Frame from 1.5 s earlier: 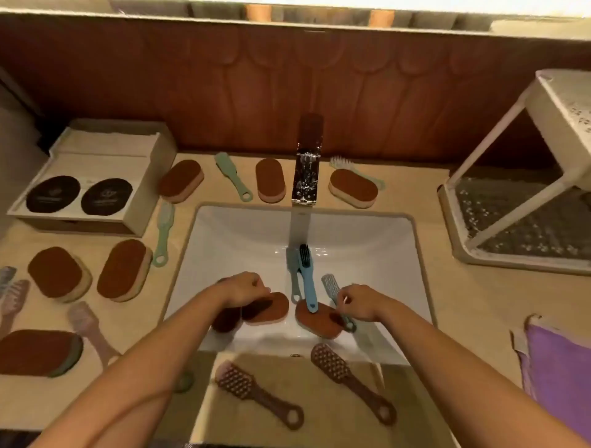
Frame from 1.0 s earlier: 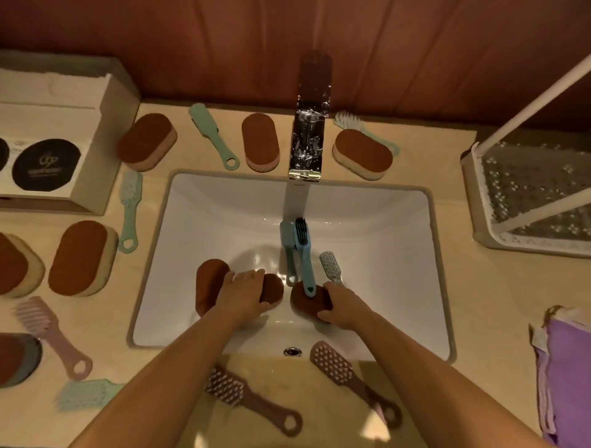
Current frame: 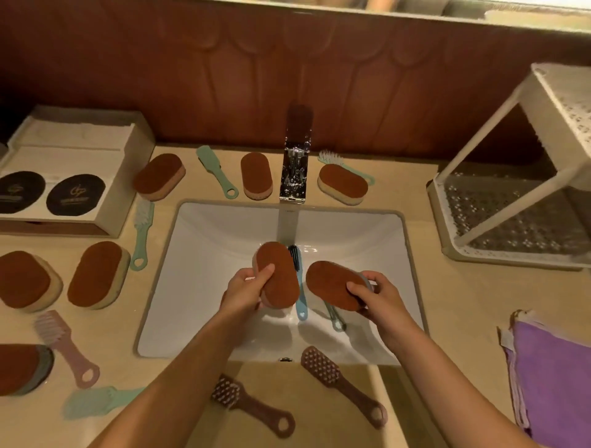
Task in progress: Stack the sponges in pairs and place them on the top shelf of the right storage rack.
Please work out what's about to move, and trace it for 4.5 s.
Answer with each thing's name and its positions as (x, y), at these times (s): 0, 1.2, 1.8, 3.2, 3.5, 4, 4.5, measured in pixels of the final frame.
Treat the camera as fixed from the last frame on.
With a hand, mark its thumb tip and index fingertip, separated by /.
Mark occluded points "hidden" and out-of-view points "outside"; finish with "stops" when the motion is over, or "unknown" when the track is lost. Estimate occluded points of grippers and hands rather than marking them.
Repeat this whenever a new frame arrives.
pink sponge with brown pad: (275, 274) (346, 196) (350, 203) (472, 42) outside outside (583, 66)
blue sponge with brown pad: (337, 285) (368, 227) (373, 234) (442, 111) (561, 67) (577, 100) (546, 100)
left hand: (276, 260)/(268, 273) (344, 206)/(376, 214) (374, 227)/(391, 211) (543, 95)/(497, 4) outside outside (587, 90)/(570, 44)
right hand: (347, 283)/(352, 273) (429, 173)/(422, 149) (437, 171)/(422, 155) (514, 67)/(464, 89) outside outside outside

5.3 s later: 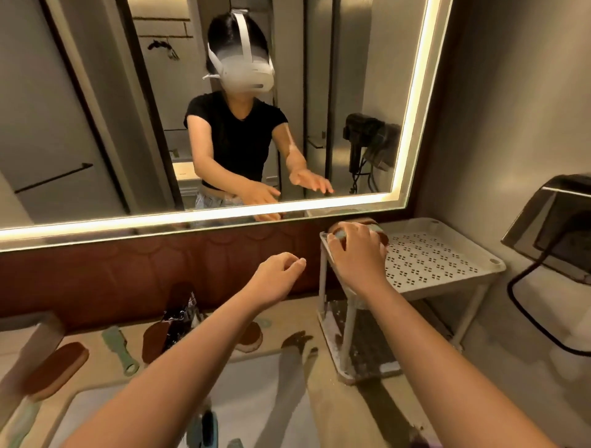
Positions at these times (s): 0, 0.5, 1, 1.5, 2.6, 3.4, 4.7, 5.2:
yellow sponge with brown pad: (249, 336) (249, 336) (249, 336) (249, 336) (231, 336) (171, 443) outside outside
left hand: (304, 258)/(302, 262) (174, 382)/(176, 395) outside outside outside (153, 446)/(152, 444) (128, 442)/(158, 437) outside
right hand: (331, 230)/(338, 221) (220, 368)/(218, 380) (217, 437)/(213, 445) outside (229, 349)/(247, 325) (157, 444)/(180, 418) (125, 445)/(153, 414) (138, 411)/(149, 393)

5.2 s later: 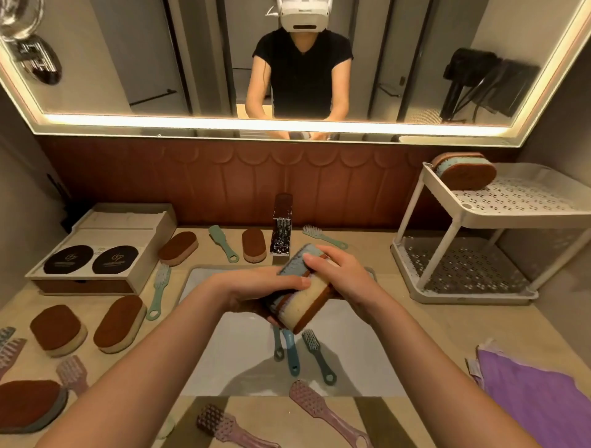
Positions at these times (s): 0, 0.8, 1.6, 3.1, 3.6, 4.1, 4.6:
blue sponge with brown pad: (297, 268) (358, 187) (487, 158) (473, 173) stops
yellow sponge with brown pad: (307, 303) (369, 210) (496, 172) (488, 189) stops
left hand: (314, 281)/(311, 285) (374, 214)/(347, 185) (488, 183)/(462, 159) (481, 171)/(465, 148) (348, 200)/(338, 193) (182, 242)/(180, 237) (121, 287)/(114, 285)
right hand: (302, 254)/(301, 248) (386, 188)/(370, 199) (511, 157)/(501, 162) (493, 144)/(491, 136) (357, 185)/(349, 187) (231, 236)/(235, 236) (219, 254)/(221, 250)

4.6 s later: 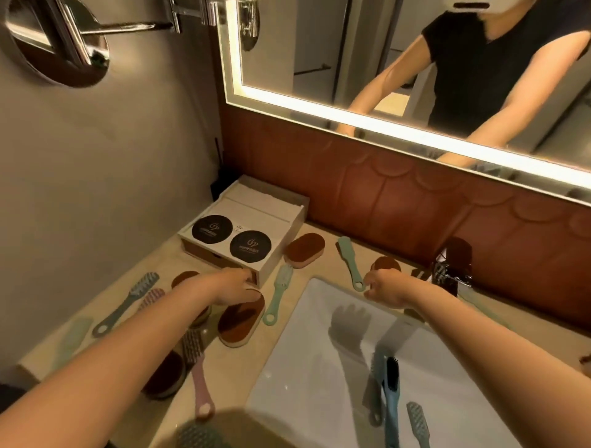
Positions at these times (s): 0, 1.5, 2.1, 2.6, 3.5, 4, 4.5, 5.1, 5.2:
yellow sponge with brown pad: (241, 319) (344, 331) (449, 413) (514, 447) outside (510, 432) (512, 431) (539, 418) (542, 415)
pink sponge with brown pad: (385, 268) (406, 325) (524, 424) outside outside outside outside outside outside
left hand: (261, 293)/(251, 282) (363, 301)/(354, 314) (460, 383)/(444, 382) (521, 403)/(503, 389) (540, 407)/outside outside/(507, 406) outside/(499, 378) outside/(589, 423) outside/(587, 424)
right hand: (363, 292)/(361, 282) (403, 328)/(410, 315) (504, 422)/(521, 387) outside/(558, 413) (539, 443)/(521, 404) (567, 408)/(543, 377) (502, 407)/(497, 402) (549, 393)/(512, 394) (550, 392)/(505, 392)

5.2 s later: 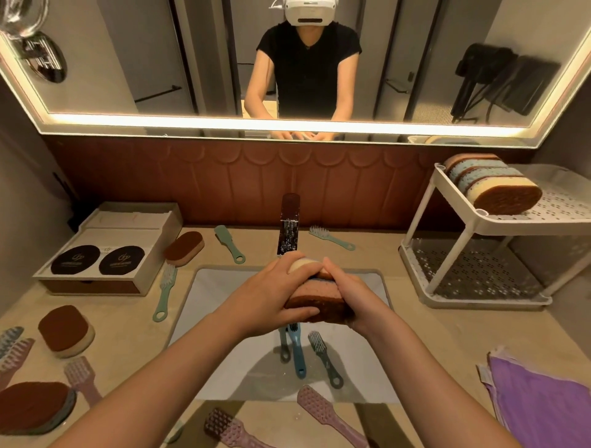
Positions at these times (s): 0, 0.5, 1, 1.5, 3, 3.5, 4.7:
yellow sponge with brown pad: (306, 268) (323, 229) (348, 159) (512, 91) (528, 155) (533, 149) hidden
pink sponge with brown pad: (319, 298) (327, 252) (391, 162) (548, 110) (535, 170) (540, 165) hidden
left hand: (320, 308)/(328, 261) (326, 245)/(324, 230) (369, 166)/(356, 163) (521, 125)/(503, 96) (536, 190)/(507, 151) (538, 190)/(507, 150) (259, 311)/(254, 299)
right hand: (320, 257)/(308, 273) (336, 236)/(324, 234) (401, 157)/(389, 154) (555, 98)/(516, 107) (541, 151)/(542, 153) (553, 145)/(568, 146) (290, 279)/(288, 275)

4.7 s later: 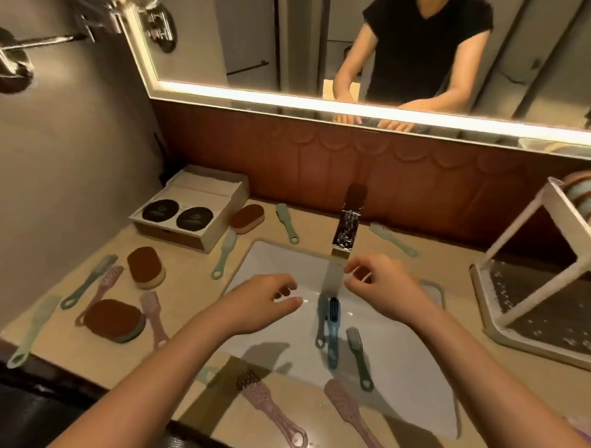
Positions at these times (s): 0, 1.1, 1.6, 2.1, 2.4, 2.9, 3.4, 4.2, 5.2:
blue sponge with brown pad: (115, 320) (95, 312) (128, 259) (183, 250) (224, 245) (249, 251) (295, 258) (330, 255) (314, 248)
yellow sponge with brown pad: (146, 267) (146, 267) (146, 267) (148, 267) (156, 265) (244, 274) (300, 291) (317, 279) (306, 277)
left hand: (303, 297)/(300, 284) (126, 335)/(126, 298) (180, 295)/(176, 260) (164, 262)/(136, 247) (166, 258)/(133, 242) (242, 267)/(239, 258) (307, 286)/(301, 268) (326, 272)/(322, 254) (302, 245)/(303, 251)
right hand: (340, 274)/(338, 269) (195, 312)/(200, 311) (167, 272)/(180, 268) (230, 270)/(233, 271) (268, 268)/(269, 271) (287, 273)/(293, 266) (316, 283)/(324, 259) (341, 278)/(341, 258) (320, 255)/(332, 253)

